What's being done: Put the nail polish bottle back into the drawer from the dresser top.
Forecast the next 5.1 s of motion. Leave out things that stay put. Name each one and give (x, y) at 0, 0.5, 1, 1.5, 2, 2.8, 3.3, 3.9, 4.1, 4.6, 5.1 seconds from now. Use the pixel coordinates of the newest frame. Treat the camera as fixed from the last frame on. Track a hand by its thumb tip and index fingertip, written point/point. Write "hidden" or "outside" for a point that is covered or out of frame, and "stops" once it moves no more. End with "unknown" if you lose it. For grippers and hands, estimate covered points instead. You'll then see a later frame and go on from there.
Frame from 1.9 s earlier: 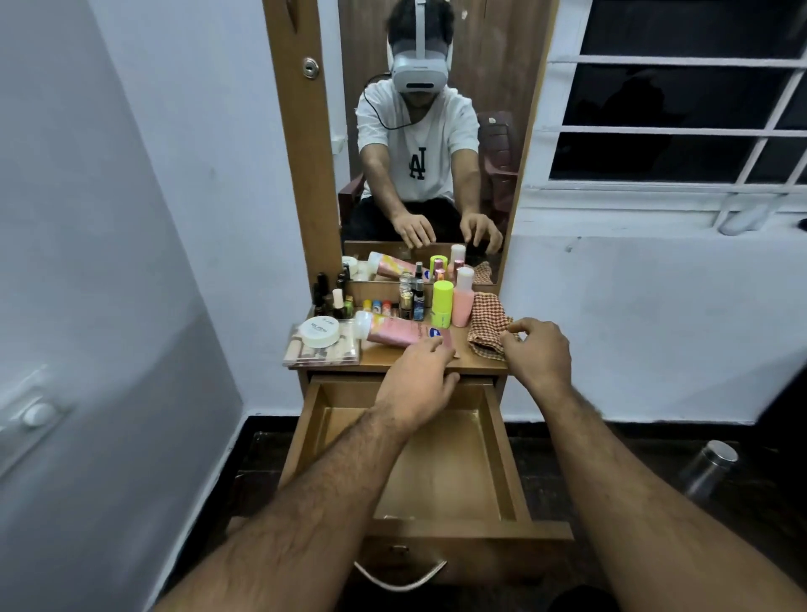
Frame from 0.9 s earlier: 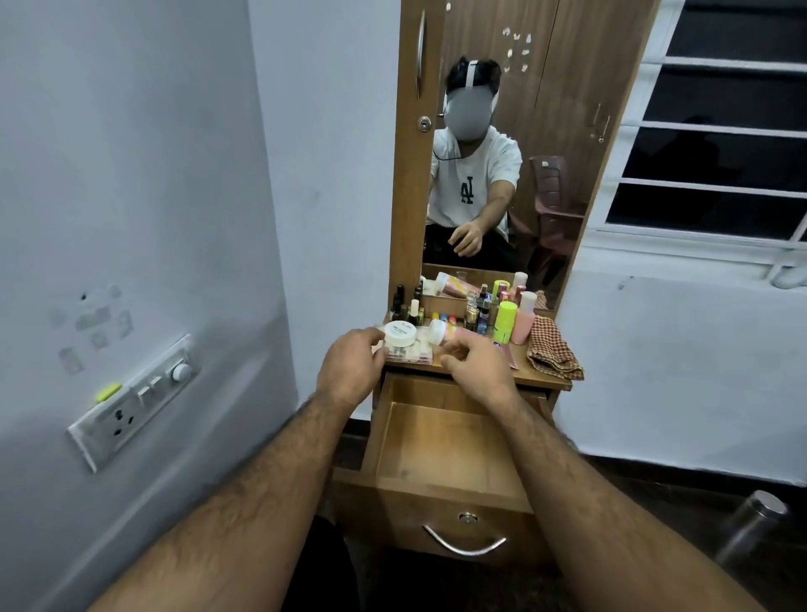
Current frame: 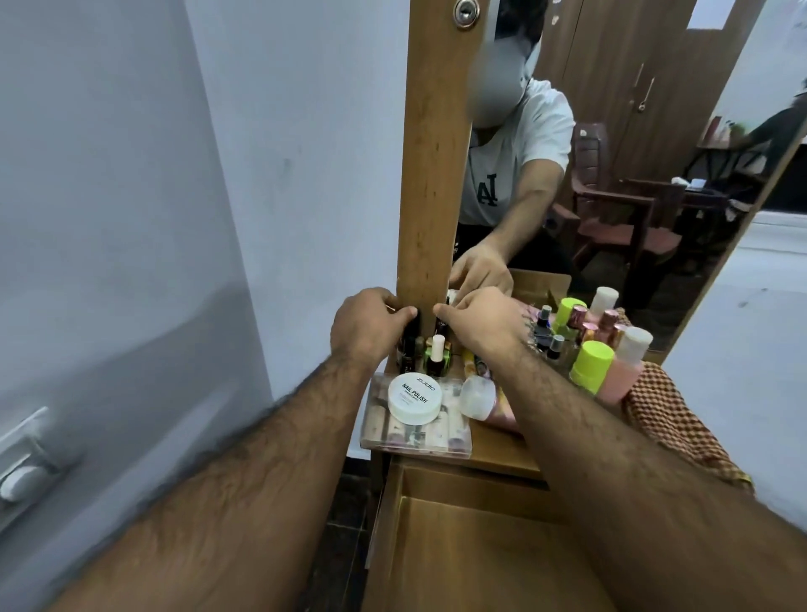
yellow nail polish bottle with black cap: hidden hidden (451, 317) (484, 305) (529, 587) (505, 575) (464, 512) (450, 499) stops
taupe nail polish bottle with black cap: (411, 328) (414, 325) (419, 312) (429, 296) (471, 545) (457, 552) (437, 503) (424, 495) (416, 490) stops
left hand: (414, 305)/(399, 308) (414, 312)/(407, 311) (423, 299)/(414, 299) (435, 272)/(427, 270) (478, 525)/(477, 531) (462, 570)/(450, 567) (433, 523)/(427, 515) (443, 545)/(443, 514) (450, 548)/(444, 506) (442, 557)/(432, 494) (437, 501)/(436, 478)
right hand: (434, 302)/(452, 324) (443, 311)/(451, 314) (455, 288)/(459, 301) (501, 263)/(504, 283) (530, 545)/(534, 556) (514, 596)/(513, 581) (467, 526)/(474, 532) (454, 517)/(463, 522) (450, 513)/(458, 522) (449, 513)/(458, 517) (491, 496)/(493, 509)

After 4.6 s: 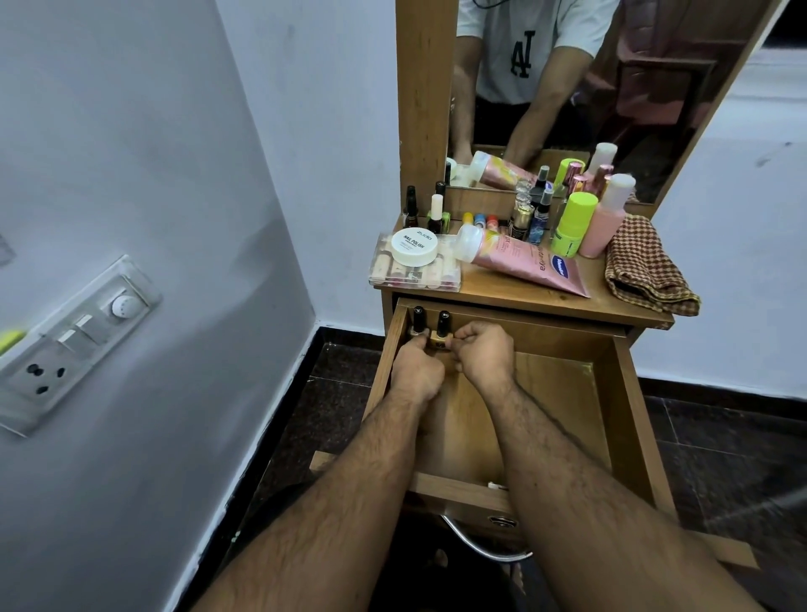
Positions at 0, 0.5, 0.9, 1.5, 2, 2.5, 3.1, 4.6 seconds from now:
green nail polish bottle with black cap: (443, 212) (443, 212) (443, 212) (443, 209) (446, 203) (481, 131) (500, 300) (453, 368)
pale nail polish bottle with black cap: (411, 198) (411, 198) (411, 198) (414, 205) (406, 199) (395, 134) (429, 315) (434, 363)
left hand: (437, 367)/(432, 330) (427, 313)/(428, 301) (384, 193)/(384, 183) (402, 227)/(414, 213) (401, 215)/(405, 202) (402, 148)/(389, 142) (440, 332)/(424, 318) (421, 372)/(425, 373)
right hand: (446, 344)/(452, 344) (472, 313)/(472, 321) (479, 186)/(473, 185) (450, 232)/(450, 219) (449, 226)/(453, 215) (485, 155)/(482, 140) (500, 327)/(501, 305) (453, 386)/(461, 378)

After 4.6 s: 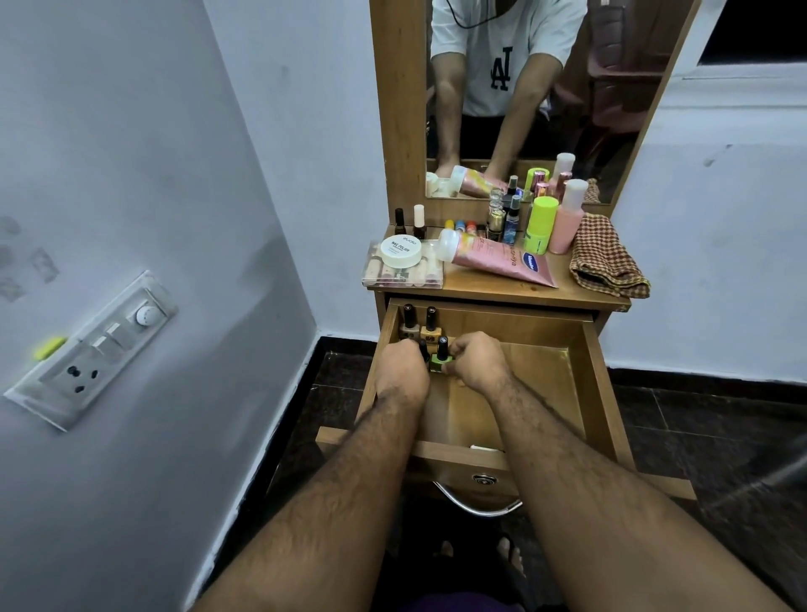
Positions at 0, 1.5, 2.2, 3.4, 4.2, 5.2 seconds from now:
green nail polish bottle with black cap: (440, 357) (422, 337) stops
pale nail polish bottle with black cap: (424, 353) (404, 338) (403, 336) stops
dark nail polish bottle with white cap: (419, 222) (419, 222) (419, 222) (417, 221) (434, 156) (463, 368)
dark brown nail polish bottle with black cap: (400, 223) (400, 223) (400, 223) (400, 224) (398, 168) (418, 368)
left hand: (412, 361)/(416, 362) (416, 367)/(423, 358) (419, 361)/(429, 349) (401, 235)/(401, 230) (403, 172)/(402, 158) (418, 384)/(421, 371)
right hand: (442, 373)/(448, 365) (433, 346)/(435, 358) (448, 345)/(440, 353) (423, 238)/(425, 226) (438, 173)/(443, 169) (467, 383)/(470, 379)

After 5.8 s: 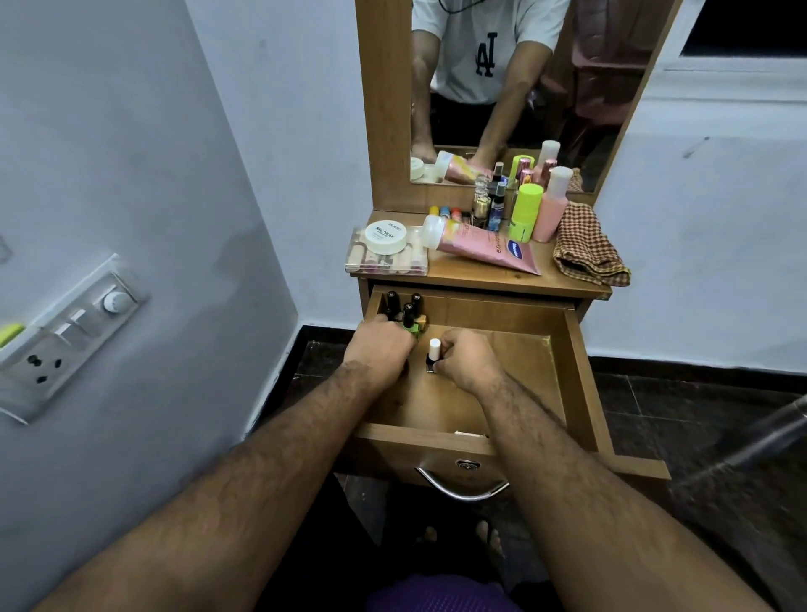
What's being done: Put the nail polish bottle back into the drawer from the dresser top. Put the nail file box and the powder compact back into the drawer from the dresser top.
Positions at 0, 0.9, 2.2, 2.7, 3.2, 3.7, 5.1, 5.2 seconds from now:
dark nail polish bottle with white cap: (432, 355) (412, 344) (403, 333) stops
dark brown nail polish bottle with black cap: (400, 352) (396, 347) (389, 339) hidden hidden hidden (388, 338) (388, 338)
round white compact: (385, 236) (385, 236) (385, 236) (385, 236) (385, 236) (385, 236) (394, 230) (409, 224)
pink lotion tube: (480, 245) (480, 245) (480, 245) (480, 245) (480, 245) (468, 240) (500, 252) (500, 252)
left hand: (396, 352)/(402, 347) (384, 334)/(389, 323) (388, 336)/(365, 310) (394, 326)/(379, 312) (414, 332)/(411, 329) (453, 262)/(444, 236) (369, 234)/(373, 222) (382, 231)/(388, 216)
right hand: (437, 370)/(443, 365) (410, 362)/(416, 355) (401, 348)/(411, 344) (424, 338)/(431, 340) (452, 348)/(462, 353) (463, 256)/(472, 209) (389, 244)/(397, 216) (402, 239)/(410, 212)

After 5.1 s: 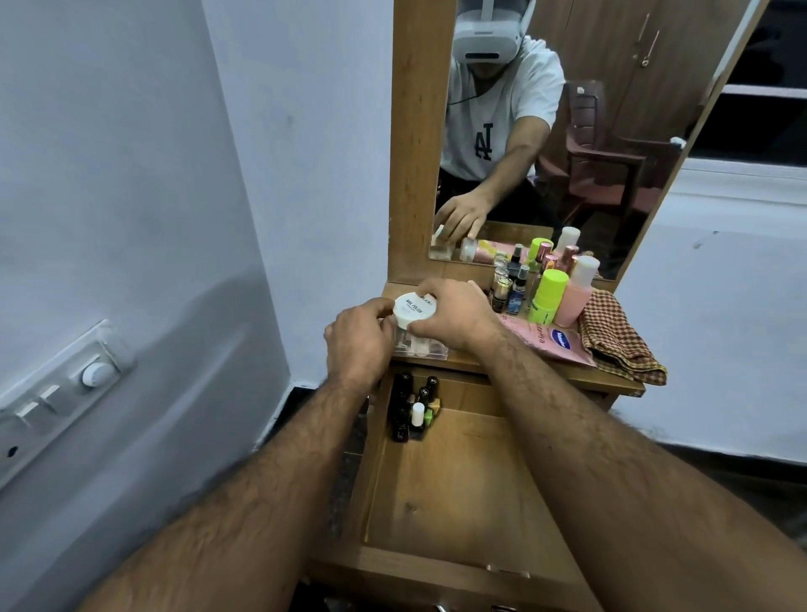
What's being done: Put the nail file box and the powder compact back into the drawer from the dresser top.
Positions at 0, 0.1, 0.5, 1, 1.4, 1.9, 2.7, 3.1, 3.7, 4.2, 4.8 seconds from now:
clear plastic nail file box: (416, 342) (416, 342) (414, 332) (400, 327) (325, 294) (346, 307) (457, 443) (454, 479) (439, 488) (431, 478) (428, 473)
round white compact: (415, 309) (432, 304) (477, 328) (468, 326) (425, 305) (417, 330) stops
left hand: (388, 313)/(393, 299) (404, 311)/(409, 295) (395, 313)/(373, 313) (376, 322)/(359, 340) (296, 301)/(301, 310) (313, 316)/(317, 323) (428, 461)/(410, 451) (416, 502)/(411, 494) (405, 496)/(406, 486) (406, 494)/(414, 486) (404, 489)/(414, 472)
right hand: (409, 324)/(418, 294) (423, 321)/(432, 292) (469, 348)/(481, 312) (457, 343)/(473, 308) (415, 315)/(435, 286) (409, 319)/(431, 298) (498, 455)/(502, 441) (491, 489)/(501, 480) (479, 517)/(473, 503) (480, 518)/(471, 491) (485, 526)/(467, 490)

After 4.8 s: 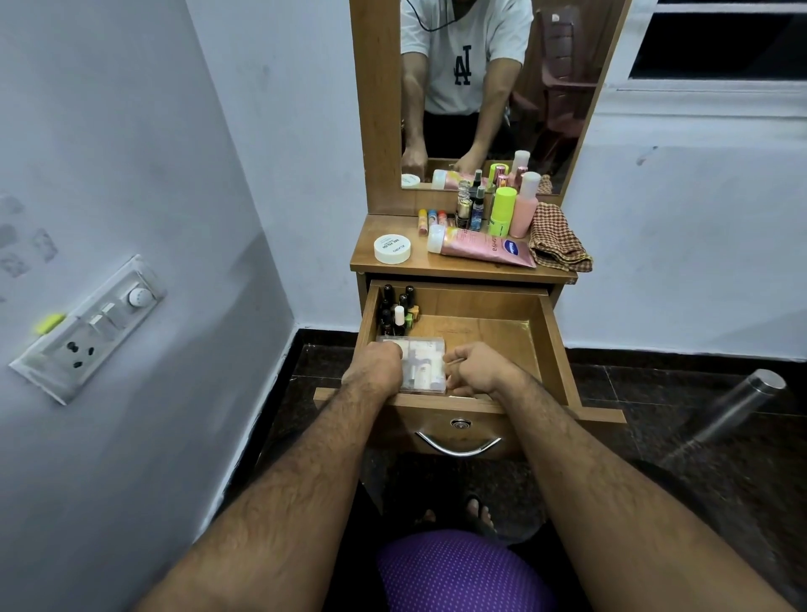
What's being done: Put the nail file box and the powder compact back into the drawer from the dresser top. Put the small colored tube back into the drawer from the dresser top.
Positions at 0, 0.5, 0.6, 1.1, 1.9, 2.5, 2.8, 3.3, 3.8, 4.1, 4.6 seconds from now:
round white compact: (392, 247) (392, 247) (392, 247) (392, 247) (391, 246) (408, 331) (407, 348) (407, 358) stops
left hand: (390, 364)/(398, 355) (391, 366)/(400, 361) (393, 367)/(400, 362) (390, 313)/(391, 313) (377, 243)/(373, 242) (397, 331)/(389, 325) (394, 347)/(388, 337) (395, 365)/(390, 353) (393, 359)/(391, 352) (395, 346)/(394, 343) (405, 313)/(408, 309)
right hand: (454, 387)/(440, 367) (455, 383)/(439, 364) (455, 382)/(438, 364) (447, 330)/(443, 329) (402, 248)/(405, 235) (425, 321)/(426, 319) (431, 350)/(425, 342) (430, 362)/(422, 355) (433, 364)/(423, 360) (434, 359)/(425, 356) (450, 320)/(443, 314)

